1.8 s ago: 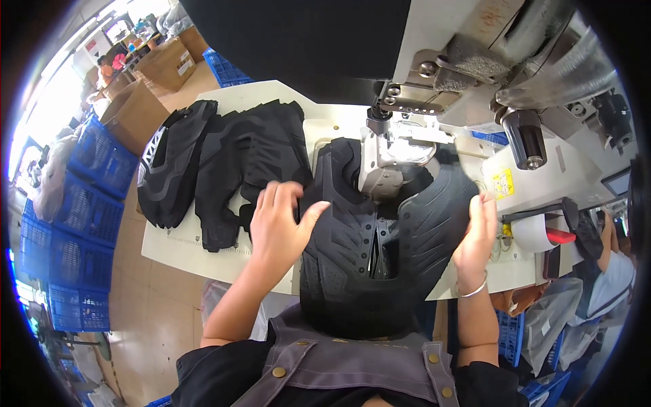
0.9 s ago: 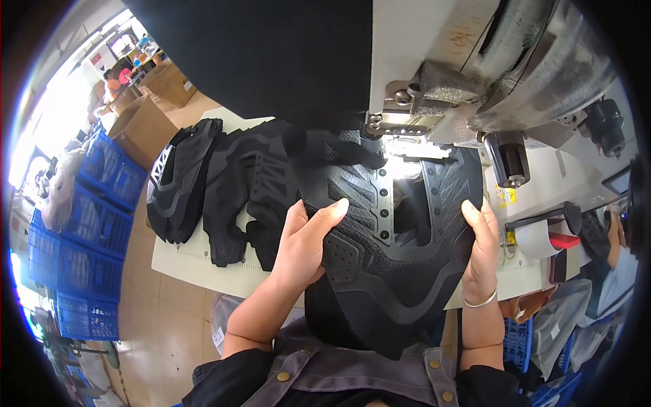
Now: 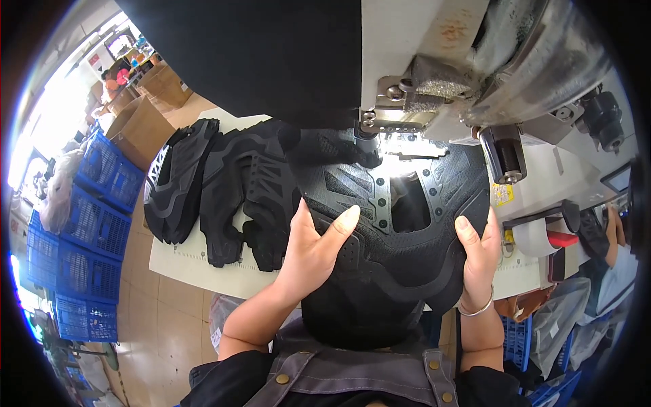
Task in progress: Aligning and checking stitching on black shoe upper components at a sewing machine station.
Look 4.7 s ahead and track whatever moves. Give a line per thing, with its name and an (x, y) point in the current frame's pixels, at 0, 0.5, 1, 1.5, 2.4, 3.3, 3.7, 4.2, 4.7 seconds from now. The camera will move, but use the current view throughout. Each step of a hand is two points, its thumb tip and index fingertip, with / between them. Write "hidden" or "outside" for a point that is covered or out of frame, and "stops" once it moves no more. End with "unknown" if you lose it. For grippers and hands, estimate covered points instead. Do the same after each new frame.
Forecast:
black shoe upper: (395, 229) (397, 213) (400, 188) (403, 184) (377, 197) (384, 200) (385, 199) (386, 193) (386, 189)
left hand: (352, 212)/(349, 189) (351, 185)/(351, 168) (354, 149)/(354, 130) (335, 142)/(347, 140) (378, 214)/(391, 213) (368, 199)/(372, 191) (362, 194)/(366, 185) (363, 193)/(369, 182) (360, 176)/(366, 170)
right hand: (463, 218)/(467, 189) (460, 196)/(460, 173) (459, 166)/(456, 146) (453, 190)/(452, 176) (413, 279)/(403, 286) (463, 179)/(460, 159) stops

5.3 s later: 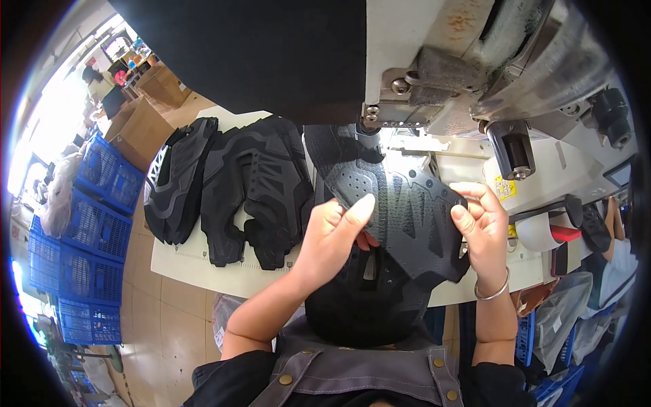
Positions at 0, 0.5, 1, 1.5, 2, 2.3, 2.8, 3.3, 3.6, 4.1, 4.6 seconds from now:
black shoe upper: (392, 193) (385, 197) (386, 194) (394, 201) (390, 209) (391, 205) (388, 185) (381, 162) (383, 160) (269, 131) (259, 183)
left hand: (368, 202)/(379, 221) (381, 230)/(387, 242) (368, 226)/(378, 218) (354, 215)/(365, 211) (338, 203)/(340, 196) (337, 195)/(338, 190) (341, 166)/(338, 163) (336, 135)/(333, 140) (339, 125)/(336, 137) (249, 123)/(247, 114) (223, 202)/(211, 195)
right hand: (455, 209)/(454, 189) (464, 172)/(475, 145) (494, 189)/(480, 170) (477, 227)/(470, 206) (472, 233)/(471, 211) (476, 223)/(473, 202) (474, 196)/(469, 177) (469, 166)/(465, 148) (469, 163)/(463, 142) (437, 126)/(429, 120) (467, 230)/(462, 220)

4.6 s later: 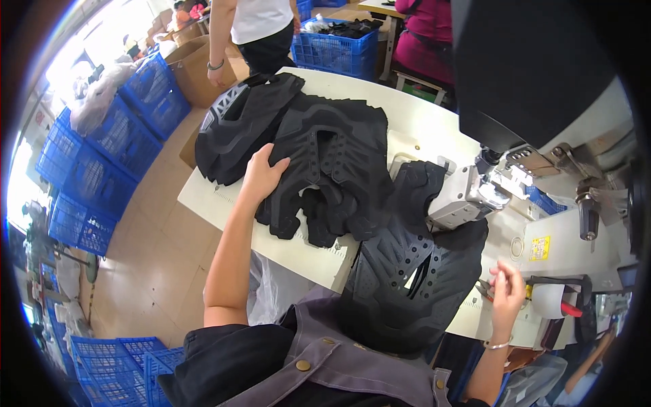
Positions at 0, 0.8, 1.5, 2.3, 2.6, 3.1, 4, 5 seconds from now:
black shoe upper: (415, 270) (415, 270) (415, 270) (413, 275) (430, 274) (444, 272) (463, 247) (473, 226)
left hand: (288, 161)/(276, 150) (349, 210)/(340, 200) (393, 253)/(381, 207) (397, 228)/(378, 197) (395, 237)/(371, 228) (426, 248)/(443, 235) (444, 226)/(450, 216) (448, 186)/(447, 172)
right hand: (499, 274)/(498, 263) (468, 284)/(486, 266) (472, 270)/(483, 258) (472, 252)/(482, 245) (509, 244)/(506, 242) (524, 216)/(510, 206) (515, 256)/(524, 232) (525, 229)/(528, 215)

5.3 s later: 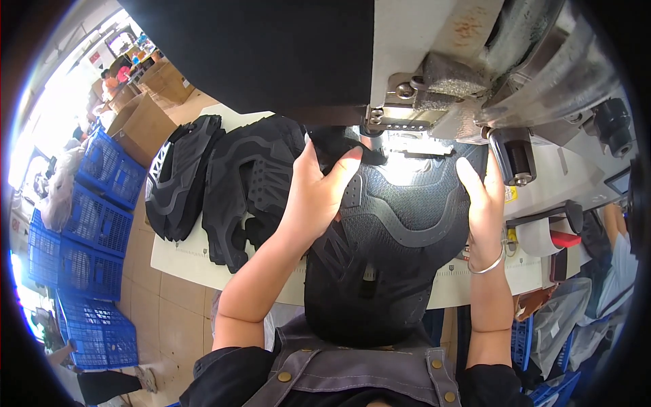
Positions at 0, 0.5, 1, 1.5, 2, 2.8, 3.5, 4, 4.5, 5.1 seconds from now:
black shoe upper: (402, 188) (405, 182) (402, 193) (389, 197) (390, 196) (393, 193) (393, 190) (394, 188) (395, 202) (389, 195)
left hand: (357, 149)/(355, 139) (353, 132)/(363, 130) (352, 220)/(363, 242) (387, 216)/(397, 209) (376, 200)/(380, 190) (375, 189)/(376, 175) (373, 183)/(372, 165) (370, 170)/(371, 153) (387, 219)/(397, 226) (380, 233)/(379, 251)
right hand: (466, 169)/(466, 143) (465, 173)/(466, 151) (458, 204)/(456, 189) (434, 235)/(426, 239) (466, 177)/(458, 168) (468, 164)/(462, 163) (467, 170)/(462, 166) (467, 171)/(462, 166) (455, 212)/(456, 201) (476, 177)/(466, 154)

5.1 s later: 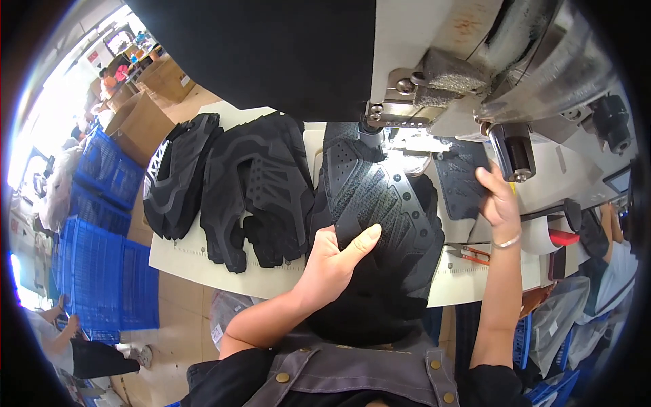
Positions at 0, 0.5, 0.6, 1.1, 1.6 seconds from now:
black shoe upper: (387, 193) (396, 200) (398, 200) (393, 204) (389, 183)
left hand: (377, 231)/(377, 250) (365, 223)/(370, 227) (361, 220)/(366, 220) (346, 202)/(344, 193) (343, 163)/(343, 159)
right hand: (474, 175)/(464, 152) (479, 202)/(472, 188) (478, 207)/(472, 194) (474, 215)/(470, 205) (473, 186)/(466, 172)

